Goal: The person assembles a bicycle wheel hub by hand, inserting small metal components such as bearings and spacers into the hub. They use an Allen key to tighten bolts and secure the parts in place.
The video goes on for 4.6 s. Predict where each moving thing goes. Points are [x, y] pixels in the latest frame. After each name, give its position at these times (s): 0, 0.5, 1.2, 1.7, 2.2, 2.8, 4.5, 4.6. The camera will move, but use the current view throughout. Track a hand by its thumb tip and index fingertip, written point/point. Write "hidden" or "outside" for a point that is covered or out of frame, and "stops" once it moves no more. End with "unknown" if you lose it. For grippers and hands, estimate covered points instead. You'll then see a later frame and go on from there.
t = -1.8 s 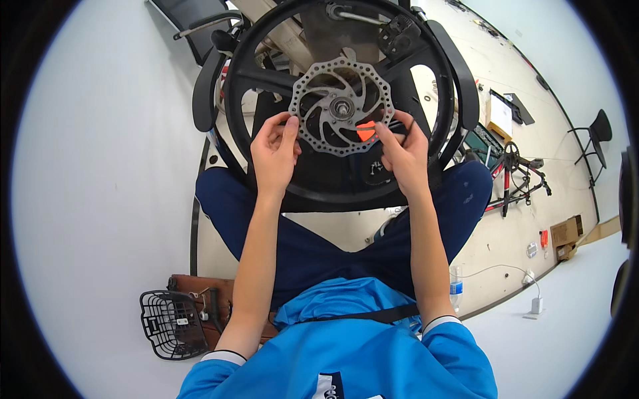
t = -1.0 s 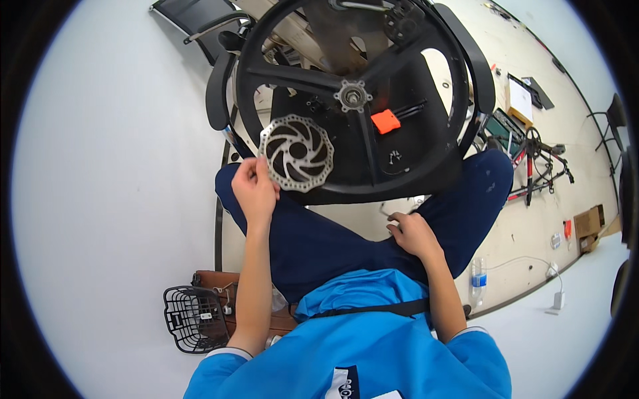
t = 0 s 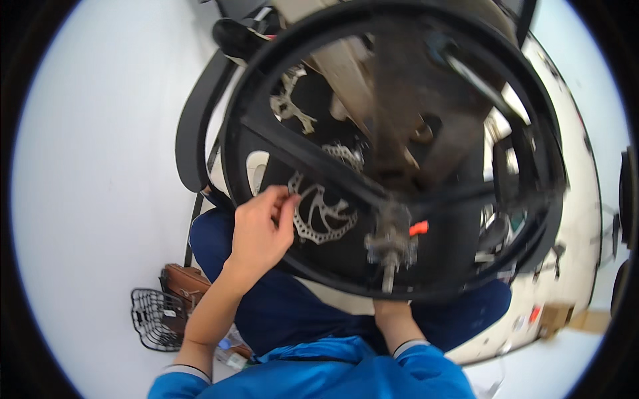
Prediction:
silver brake disc rotor: [324, 196] [327, 191] [323, 194] [331, 178] [344, 189] [344, 199] stops
black L-shaped Allen key: hidden hidden hidden [347, 241] [393, 297] [405, 276] [395, 285] [394, 285]
left hand: [294, 200]/[289, 198] [281, 207]/[282, 203] [288, 200]/[282, 192] [330, 196]/[297, 174] [348, 205]/[307, 172] [376, 281]/[376, 276] [374, 305]/[380, 301] [374, 304]/[380, 299]
right hand: [374, 274]/[376, 276] [360, 263]/[363, 268] [359, 253]/[362, 257] [342, 245]/[349, 252] [385, 299]/[388, 299] [403, 277]/[408, 285] [390, 291]/[383, 298] [389, 290]/[383, 299]

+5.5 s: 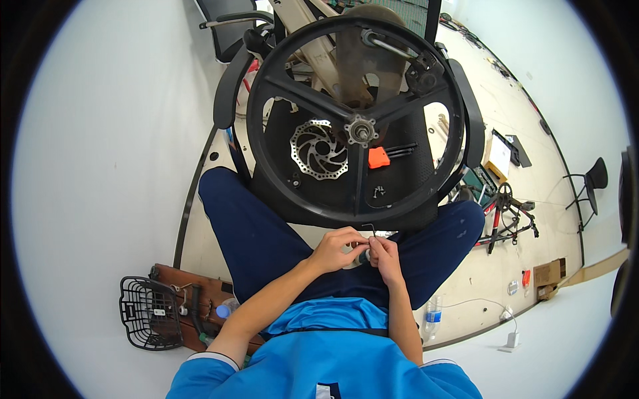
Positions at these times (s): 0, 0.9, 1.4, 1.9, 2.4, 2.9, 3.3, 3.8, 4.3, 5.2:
black L-shaped Allen key: [374, 233] [374, 234] [372, 236] [371, 236] [369, 233] [366, 236] [365, 236] [402, 211] [404, 119] [371, 134]
small metal bolt: hidden [348, 136] [360, 118] [361, 119] [364, 119] [362, 119] [362, 118] [360, 118] [365, 119] hidden
left hand: [365, 248]/[367, 241] [342, 145]/[344, 131] [351, 123]/[356, 114] [354, 123]/[358, 113] [356, 122]/[360, 112] [354, 123]/[360, 113] [354, 122]/[360, 112] [352, 121]/[357, 112] [355, 123]/[361, 112] [352, 125]/[357, 115]
right hand: [371, 237]/[370, 251] [370, 236]/[360, 246] [367, 239]/[358, 246] [364, 240]/[357, 246] [363, 237]/[356, 243] [360, 241]/[355, 247] [362, 241]/[355, 248] [398, 219]/[377, 228] [391, 116]/[383, 115] [365, 124]/[366, 118]

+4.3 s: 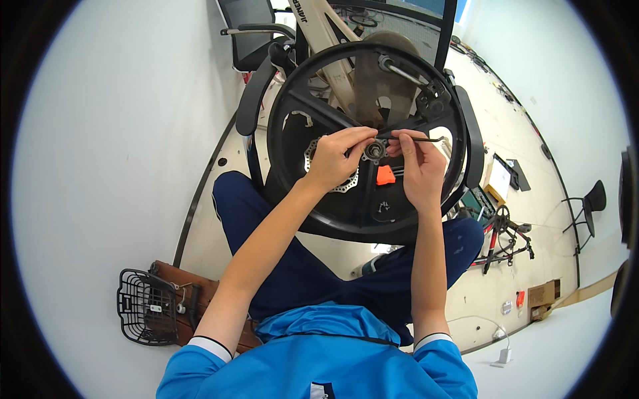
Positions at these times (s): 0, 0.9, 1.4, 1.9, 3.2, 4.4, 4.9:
black L-shaped Allen key: [412, 140] [382, 151] [388, 154] [381, 150] [405, 133] [396, 143] [396, 130]
right hand: [401, 137]/[394, 135] [377, 142]/[379, 136] [370, 142]/[381, 140] [370, 135]/[380, 138] [384, 137]/[381, 128] [381, 137]/[384, 131] [375, 136]/[386, 135]

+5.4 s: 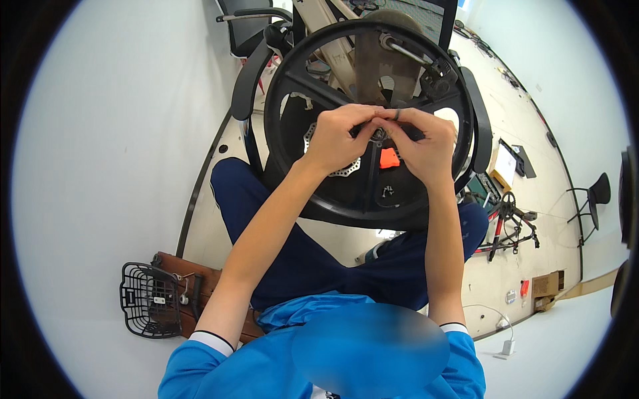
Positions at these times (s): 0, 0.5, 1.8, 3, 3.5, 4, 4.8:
black L-shaped Allen key: [396, 115] [396, 112] [392, 104] [452, 211] [446, 218] [445, 217] [441, 218]
left hand: [374, 122]/[381, 112] [373, 121]/[377, 112] [372, 119]/[376, 109] [388, 201]/[398, 199] [387, 191]/[391, 190] [394, 196]/[396, 194] [381, 121]/[377, 114]
right hand: [384, 121]/[385, 110] [380, 124]/[380, 105] [377, 112]/[377, 95] [451, 210]/[449, 207] [442, 216]/[440, 213] [440, 216]/[438, 213] [435, 217]/[434, 213]

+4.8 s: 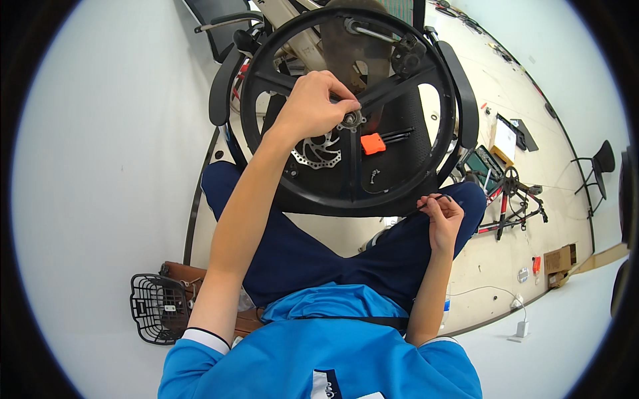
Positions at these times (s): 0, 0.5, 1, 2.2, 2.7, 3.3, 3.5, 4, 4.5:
black L-shaped Allen key: [435, 199] [430, 162] [397, 97] [379, 114] [388, 104] [373, 111] [380, 113] [381, 106] [386, 96]
left hand: [355, 107]/[352, 100] [354, 107]/[350, 102] [354, 105]/[351, 103] [356, 106]/[354, 100] [359, 112]/[367, 101] [362, 116]/[366, 104] [364, 112]/[369, 101] [361, 111]/[366, 99] [364, 108]/[367, 90]
right hand: [429, 199]/[427, 195] [420, 161]/[419, 154] [393, 94]/[393, 87] [368, 107]/[371, 97] [364, 105]/[372, 93] [359, 110]/[364, 97] [366, 113]/[371, 102] [372, 107]/[371, 92] [366, 108]/[366, 91]

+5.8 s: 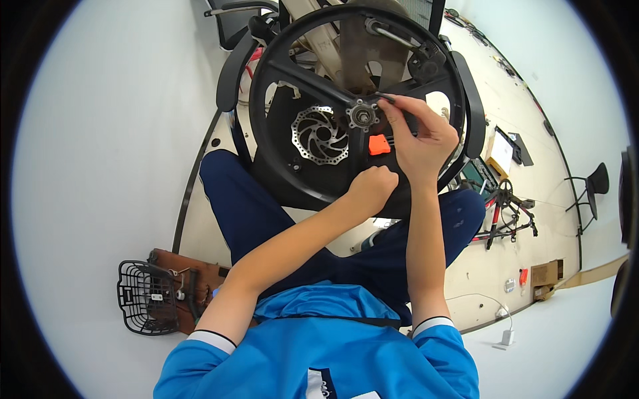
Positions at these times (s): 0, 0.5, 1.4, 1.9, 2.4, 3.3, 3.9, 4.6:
black L-shaped Allen key: [385, 99] [434, 117] [426, 122] [398, 108] [378, 107] [371, 104] [363, 104] [341, 121]
left hand: [377, 190]/[380, 188] [379, 190]/[381, 187] [344, 114]/[342, 110] [343, 113]/[340, 109] [344, 113]/[348, 109] [337, 105]/[351, 108] [334, 101]/[351, 109] [334, 99]/[352, 109]
right hand: [383, 107]/[389, 99] [429, 121]/[438, 112] [423, 125]/[431, 115] [397, 112]/[405, 100] [381, 105]/[387, 93] [374, 102]/[379, 90] [364, 111]/[364, 99] [344, 126]/[344, 120]

